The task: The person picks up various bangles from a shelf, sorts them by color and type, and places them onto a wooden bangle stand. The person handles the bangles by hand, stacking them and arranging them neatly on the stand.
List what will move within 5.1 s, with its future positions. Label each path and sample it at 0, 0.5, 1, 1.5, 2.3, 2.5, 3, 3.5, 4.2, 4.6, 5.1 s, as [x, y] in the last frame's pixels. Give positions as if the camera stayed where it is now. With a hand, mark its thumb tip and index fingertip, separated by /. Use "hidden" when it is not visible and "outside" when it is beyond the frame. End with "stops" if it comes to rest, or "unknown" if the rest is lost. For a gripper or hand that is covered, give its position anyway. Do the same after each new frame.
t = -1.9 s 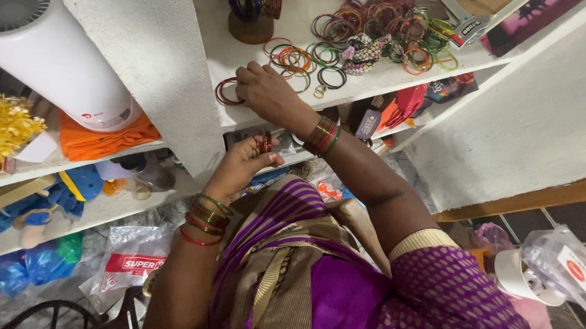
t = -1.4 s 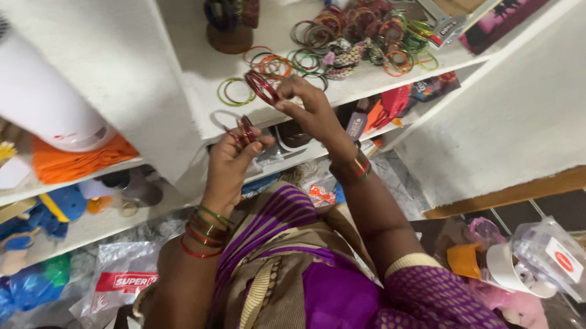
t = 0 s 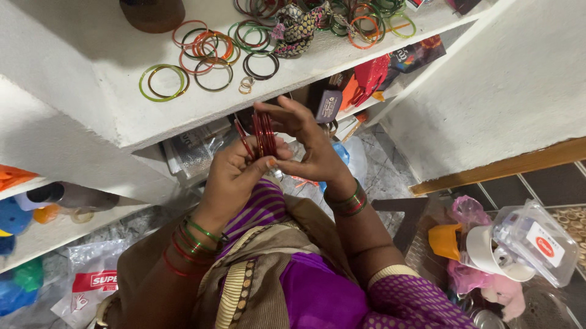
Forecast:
stack of mostly red bangles: [260, 135] [265, 147] [267, 143] [280, 166] [257, 122] [264, 135] [272, 152] [279, 166] [256, 168] [154, 125] [130, 125]
dark red bangles: [268, 133] [297, 146] [302, 139] [313, 138] [301, 118] [278, 136] hidden hidden hidden hidden hidden
grey-green bangle: [213, 74] [213, 74] [213, 74] [213, 74] [213, 74] [213, 74] [213, 74] [213, 74] [213, 74] [213, 74] [202, 94]
left hand: [272, 157]/[282, 143] [285, 171]/[290, 153] [280, 165]/[289, 151] [267, 179]/[284, 168] [258, 140]/[261, 132] [267, 137]/[275, 133] [276, 162]/[281, 156] [279, 178]/[278, 169] [256, 199]/[261, 193] [161, 136]/[172, 127] [144, 129]/[150, 116]
right hand: [269, 167]/[280, 99] [281, 177]/[283, 120] [288, 170]/[286, 112] [324, 169]/[301, 109] [290, 150]/[293, 87] [273, 164]/[269, 108] [257, 170]/[244, 138] [252, 128]/[248, 144] [227, 131]/[218, 167] [220, 109]/[208, 87] [208, 112]/[209, 104]

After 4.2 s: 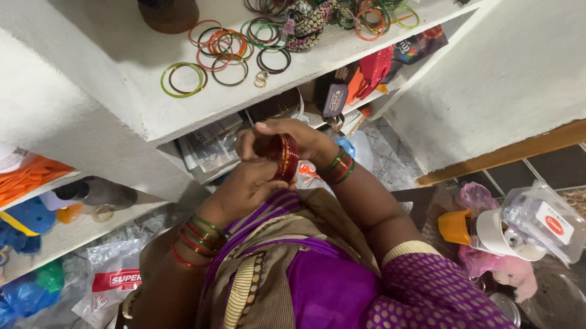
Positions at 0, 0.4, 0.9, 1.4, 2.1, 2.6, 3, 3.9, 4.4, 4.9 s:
stack of mostly red bangles: [285, 157] [193, 119] [170, 121] [197, 123] [238, 121] [242, 118] [254, 105] [230, 95] [179, 102] [176, 105]
grey-green bangle: [230, 69] [230, 69] [224, 92] [230, 107] [256, 121] [253, 116] [268, 98] [304, 64] [301, 61] [297, 57]
left hand: [286, 186]/[289, 180] [200, 128]/[208, 121] [183, 124]/[186, 112] [215, 130]/[216, 119] [242, 131]/[257, 113] [251, 126]/[256, 118] [264, 110]/[265, 102] [240, 103]/[246, 97] [187, 105]/[192, 98] [184, 113]/[190, 106]
right hand: [258, 123]/[249, 157] [245, 105]/[235, 85] [234, 109]/[236, 101] [243, 130]/[248, 123] [262, 147]/[269, 103] [264, 144]/[267, 102] [276, 122]/[281, 105] [305, 77]/[310, 72] [283, 64]/[280, 47] [240, 68]/[239, 58]

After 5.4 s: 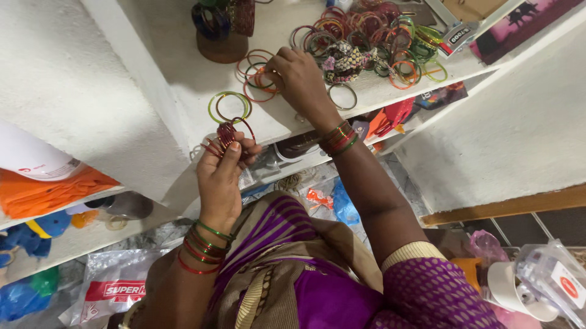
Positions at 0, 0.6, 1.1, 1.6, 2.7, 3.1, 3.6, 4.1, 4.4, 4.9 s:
stack of mostly red bangles: [226, 136] [227, 136] [227, 137] [229, 136] [252, 142] [245, 143] [230, 146] [233, 143] [236, 134] [251, 130]
bunch of orange bangles: [265, 78] [266, 77] [275, 81] [270, 78] [255, 135] [248, 136] [236, 138] [239, 137] [241, 127] [256, 123]
thin pink-red bangle: [259, 61] [259, 61] [259, 61] [259, 61] [259, 61] [259, 61] [259, 61] [259, 61] [259, 61] [268, 98]
thin pink-red bangles: [259, 89] [259, 89] hidden hidden hidden [289, 119] [285, 73] [285, 63] [291, 69] [301, 81]
thin brown bangle: hidden hidden hidden hidden [277, 133] [288, 118] [291, 99] [293, 83] stops
dark green bangle: [260, 75] [260, 75] hidden hidden [258, 132] [252, 131] [240, 135] [244, 134] [245, 124] [259, 126]
left hand: [233, 144]/[239, 138] [236, 143]/[242, 134] [238, 144]/[242, 133] [236, 140]/[241, 125] [272, 153]/[271, 140] [258, 152]/[260, 145] [240, 155]/[242, 147] [247, 150]/[251, 147] [250, 140]/[250, 130] [272, 148]/[272, 134]
right hand: [268, 75]/[271, 71] [268, 103]/[271, 85] [277, 95]/[280, 86] [277, 96]/[275, 86] [283, 157]/[287, 148] [304, 114]/[300, 118] [293, 62]/[296, 54] [289, 53]/[294, 48] [264, 87]/[269, 83] [266, 108]/[273, 105]

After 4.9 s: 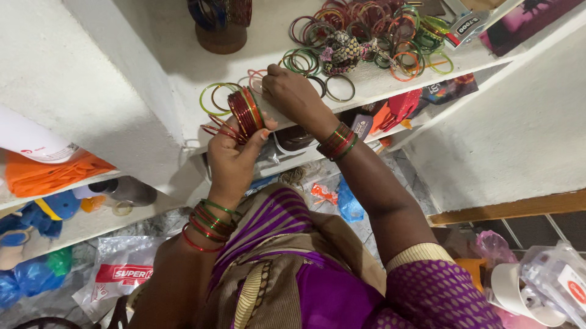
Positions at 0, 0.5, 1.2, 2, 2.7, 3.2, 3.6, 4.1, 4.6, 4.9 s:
stack of mostly red bangles: [244, 113] [262, 121] [279, 133] [251, 124] [283, 145] [261, 132] [285, 147] [280, 139] [291, 150] [276, 158]
bunch of orange bangles: [253, 109] [271, 117] [287, 130] [260, 120] [264, 125] [266, 128] [291, 146] [287, 136] [298, 149] [285, 155]
thin pink-red bangle: [263, 81] [291, 107] [292, 115] [293, 125] hidden hidden hidden hidden hidden hidden
thin pink-red bangles: [297, 65] [309, 79] [320, 145] [336, 153] [313, 161] hidden hidden hidden hidden hidden
dark green bangle: [257, 112] [276, 115] [293, 128] [310, 144] [315, 154] [277, 128] [290, 136] [307, 146] [312, 155] [297, 158]
left hand: [265, 131]/[265, 118] [281, 141]/[280, 131] [293, 155]/[289, 141] [268, 138]/[268, 126] [289, 156]/[296, 139] [285, 146]/[275, 122] [275, 138]/[292, 131] [287, 151]/[285, 125] [294, 169]/[302, 143] [296, 172]/[301, 162]
right hand: [264, 94]/[271, 92] [296, 106]/[297, 92] [299, 133]/[304, 121] [314, 128]/[320, 123] [294, 144]/[304, 131] [295, 171]/[290, 128] [297, 169]/[294, 123] [304, 170]/[305, 119] [299, 184]/[296, 119] [289, 189]/[278, 133]

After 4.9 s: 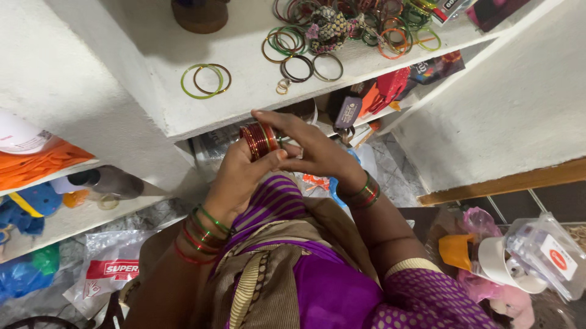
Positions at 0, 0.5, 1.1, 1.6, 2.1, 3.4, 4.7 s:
stack of mostly red bangles: [260, 141] [212, 135] [193, 132] [224, 131] [237, 136] [279, 142] [268, 142]
bunch of orange bangles: [269, 137] [218, 130] [197, 127] [230, 126] [245, 130] [287, 137] [273, 139]
dark green bangle: [282, 140] [224, 126] [203, 121] [236, 120] [252, 126] [297, 134] [308, 138]
lime green bangle: [201, 80] [201, 80] [218, 73] [255, 108] [261, 126] [238, 80] [238, 80]
olive-brown gold-flecked bangle: [212, 79] [212, 79] [222, 72] [257, 106] [265, 123] [303, 134] [314, 135]
left hand: [281, 155]/[286, 145] [233, 138]/[234, 127] [215, 130]/[214, 119] [255, 140]/[254, 124] [275, 150]/[274, 140] [303, 164]/[303, 145] [296, 166]/[297, 150]
right hand: [275, 172]/[260, 114] [232, 102]/[214, 83] [232, 92]/[234, 85] [280, 127]/[277, 124] [284, 148]/[286, 142] [315, 174]/[293, 102] [305, 175]/[297, 107]

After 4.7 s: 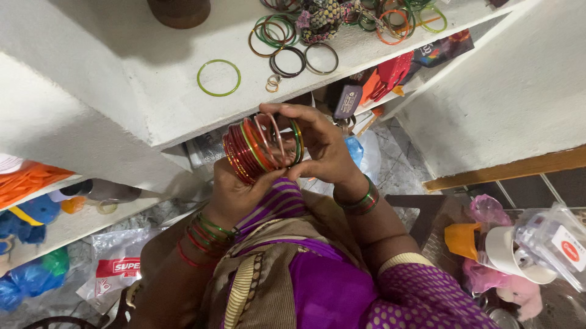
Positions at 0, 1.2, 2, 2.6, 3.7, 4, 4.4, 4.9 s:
stack of mostly red bangles: [254, 148] [224, 135] [249, 155] [266, 169] [276, 145] [288, 159] [260, 144] [224, 89]
bunch of orange bangles: [258, 145] [231, 129] [257, 152] [275, 168] [283, 139] [295, 156] [271, 138] [226, 81]
olive-brown gold-flecked bangle: [299, 142] [242, 134] hidden hidden hidden hidden hidden hidden
left hand: [284, 172]/[285, 155] [239, 143]/[255, 134] [285, 181]/[286, 170] [282, 189]/[285, 182] [307, 158]/[311, 149] [301, 179]/[297, 158] [270, 166]/[274, 157] [225, 99]/[203, 68]
right hand: [293, 182]/[283, 110] [239, 162]/[230, 105] [249, 149]/[258, 150] [248, 133]/[239, 168] [355, 117]/[288, 89] [289, 190]/[251, 146] [285, 154]/[241, 122] [237, 89]/[219, 59]

